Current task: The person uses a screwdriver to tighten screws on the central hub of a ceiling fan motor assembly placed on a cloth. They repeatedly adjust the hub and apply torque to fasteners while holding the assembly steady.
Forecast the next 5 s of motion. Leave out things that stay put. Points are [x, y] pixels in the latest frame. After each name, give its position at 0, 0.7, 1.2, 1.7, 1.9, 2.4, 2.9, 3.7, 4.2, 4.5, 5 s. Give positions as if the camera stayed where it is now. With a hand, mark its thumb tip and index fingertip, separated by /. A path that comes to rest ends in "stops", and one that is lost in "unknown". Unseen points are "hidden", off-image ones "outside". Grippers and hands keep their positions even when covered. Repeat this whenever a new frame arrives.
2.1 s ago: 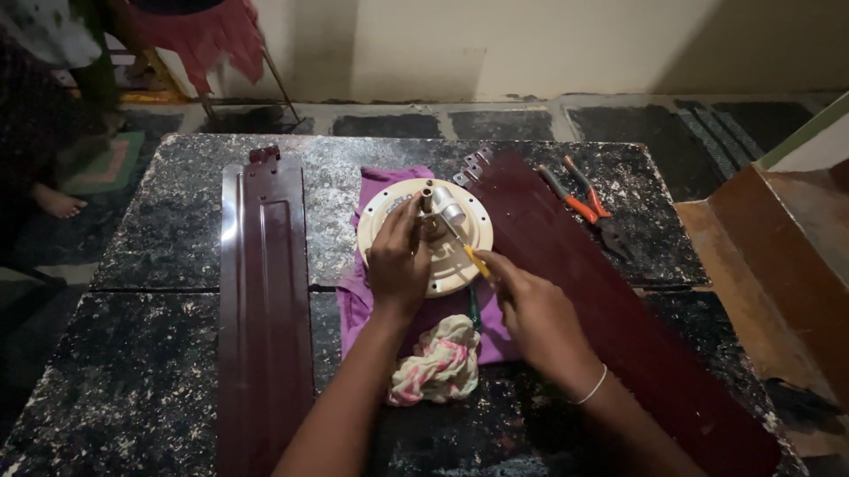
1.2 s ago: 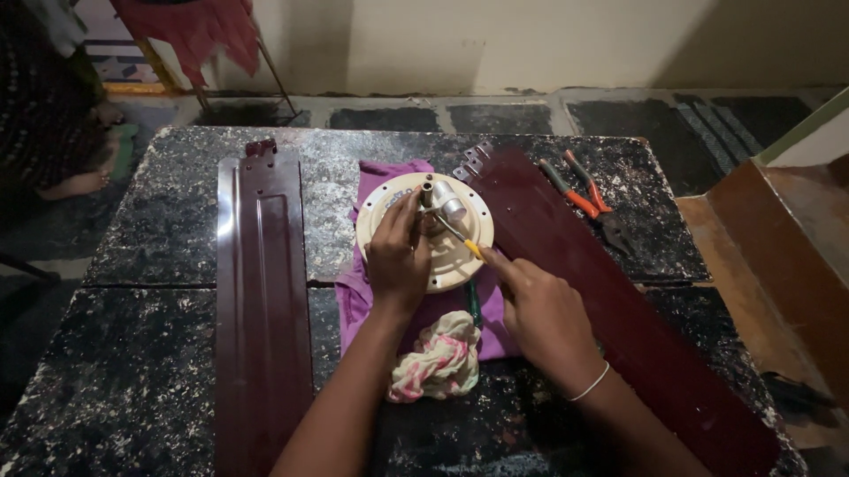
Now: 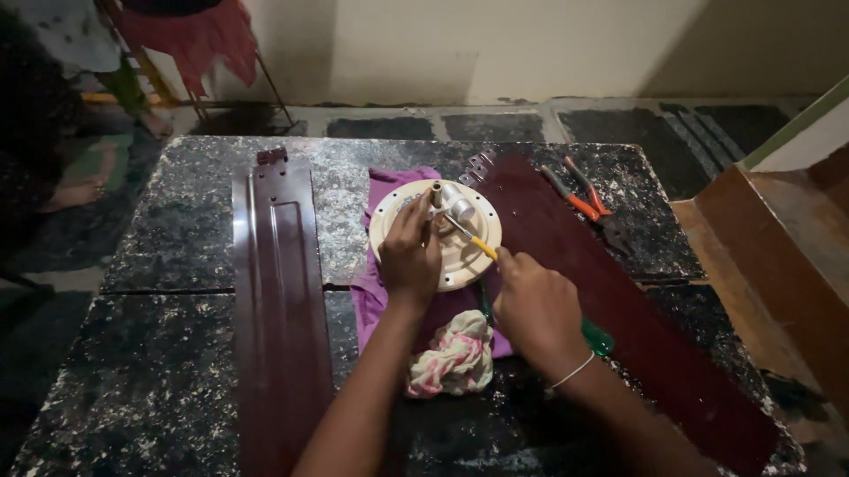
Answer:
screwdriver with yellow shaft and green handle: [503, 261] [501, 259] [508, 257] [510, 258] [507, 257] [502, 257] [500, 259] [517, 258] [525, 261] [516, 262] [516, 260]
right hand: [512, 282]/[499, 249] [498, 277]/[493, 240] [499, 273]/[490, 240] [495, 271]/[487, 240] [495, 279]/[487, 239] [500, 263]/[502, 260] [505, 272]/[498, 255] [544, 294]/[524, 248] [548, 288]/[542, 265] [538, 287]/[532, 266] [538, 286]/[536, 269]

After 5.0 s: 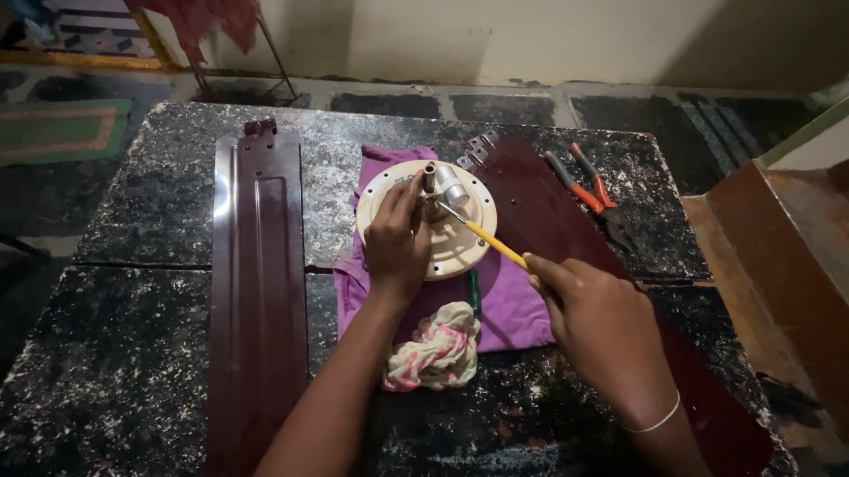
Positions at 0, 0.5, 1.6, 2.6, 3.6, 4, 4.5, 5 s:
screwdriver with yellow shaft and green handle: [509, 253] [509, 253] [512, 254] [504, 255] [506, 253] [496, 267] [506, 253] [502, 254]
right hand: [531, 284]/[530, 264] [531, 285]/[529, 259] [529, 286]/[533, 257] [517, 290]/[534, 258] [550, 327]/[531, 255] [511, 307]/[527, 279] [533, 287]/[546, 263] [533, 297]/[550, 280]

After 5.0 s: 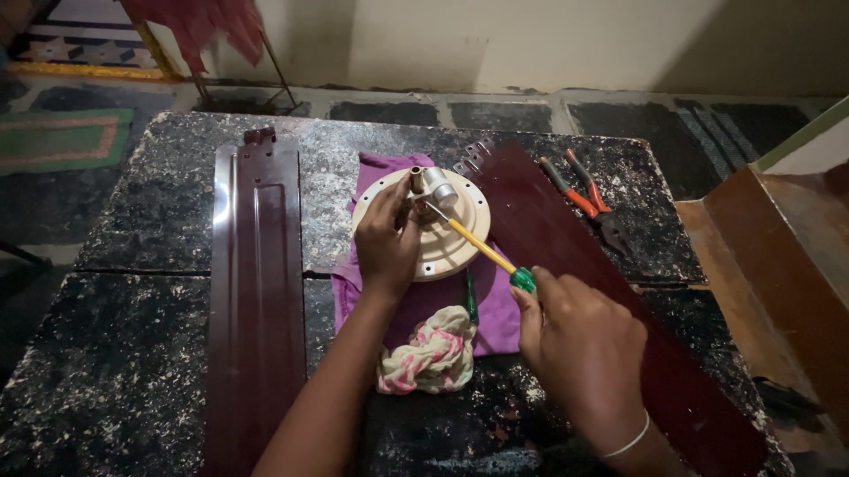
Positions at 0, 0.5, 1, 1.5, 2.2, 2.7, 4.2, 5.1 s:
screwdriver with yellow shaft and green handle: [494, 256] [498, 254] [498, 264] [558, 200] [539, 208] [530, 214] [526, 215] [533, 257]
left hand: [413, 207]/[409, 177] [414, 207]/[409, 176] [415, 209]/[410, 177] [426, 217]/[416, 178] [417, 215]/[412, 179] [416, 221]/[410, 187] [422, 218]/[415, 187] [429, 215]/[415, 191]
right hand: [524, 298]/[541, 281] [522, 281]/[534, 257] [518, 294]/[534, 283] [589, 239]/[594, 220] [566, 238]/[573, 218] [558, 245]/[565, 229] [552, 237]/[562, 228] [563, 273]/[570, 262]

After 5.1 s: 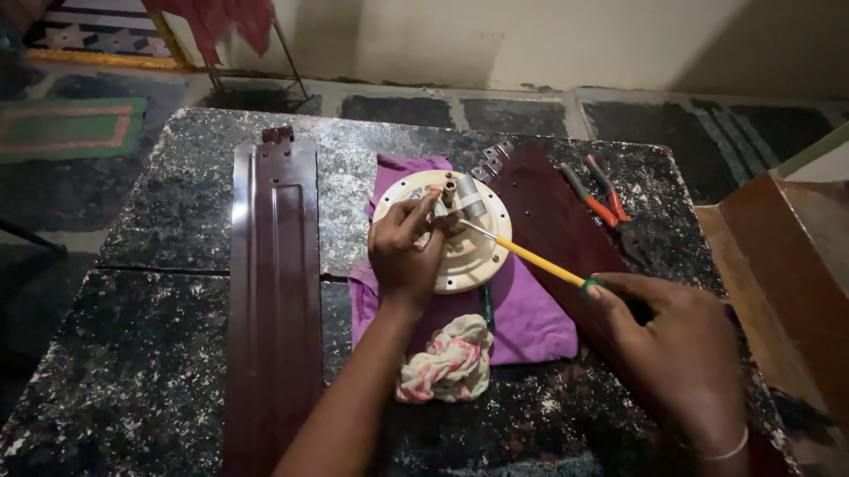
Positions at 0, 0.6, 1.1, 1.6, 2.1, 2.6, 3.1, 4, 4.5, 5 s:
screwdriver with yellow shaft and green handle: [558, 272] [549, 268] [549, 266] [549, 266] [549, 266] [548, 267] [547, 267] [537, 277] [539, 285] [545, 294]
left hand: [450, 223]/[437, 198] [450, 223]/[439, 195] [450, 224]/[438, 197] [445, 222]/[435, 195] [441, 224]/[436, 194] [436, 225]/[434, 195] stops
right hand: [590, 290]/[597, 278] [583, 291]/[589, 280] [586, 289]/[592, 280] [582, 289]/[590, 281] [584, 288]/[590, 280] [586, 290]/[590, 279] [583, 290]/[589, 280] [567, 305]/[579, 312] [553, 309]/[565, 306] [570, 317]/[572, 308]

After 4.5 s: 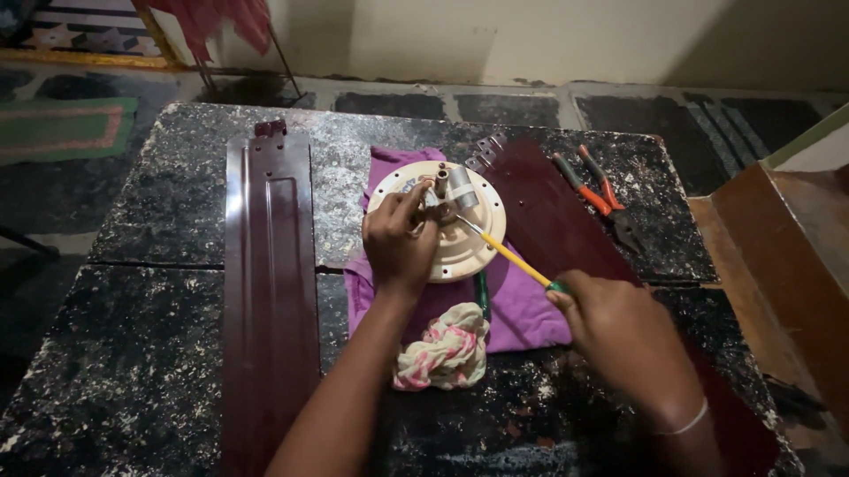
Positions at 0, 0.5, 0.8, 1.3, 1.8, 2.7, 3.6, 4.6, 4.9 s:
right hand: [544, 294]/[557, 291] [561, 301]/[563, 292] [555, 294]/[559, 283] [549, 290]/[557, 282] [547, 291]/[553, 282] [547, 288]/[552, 285] [549, 290]/[549, 291] [546, 287]/[544, 286] [539, 292]/[546, 289]

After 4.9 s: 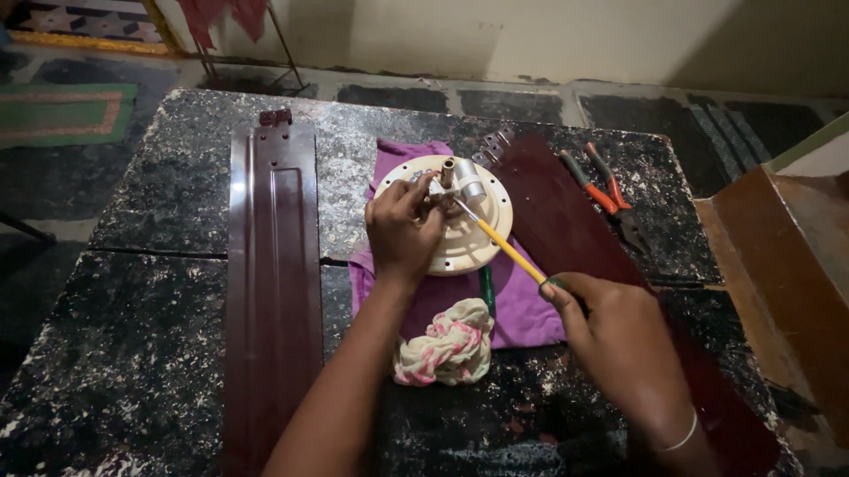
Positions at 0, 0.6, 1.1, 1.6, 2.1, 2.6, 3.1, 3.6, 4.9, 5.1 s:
screwdriver with yellow shaft and green handle: [527, 266] [512, 266] [511, 268] [504, 266] [505, 267] [511, 263] [508, 261] [512, 256] [510, 261] [509, 263]
right hand: [546, 286]/[552, 284] [523, 308]/[543, 287] [524, 313]/[550, 318] [517, 314]/[532, 287] [519, 308]/[548, 287] [526, 301]/[545, 277] [525, 304]/[544, 268] [541, 289]/[542, 262] [528, 299]/[541, 279] [519, 301]/[541, 283]

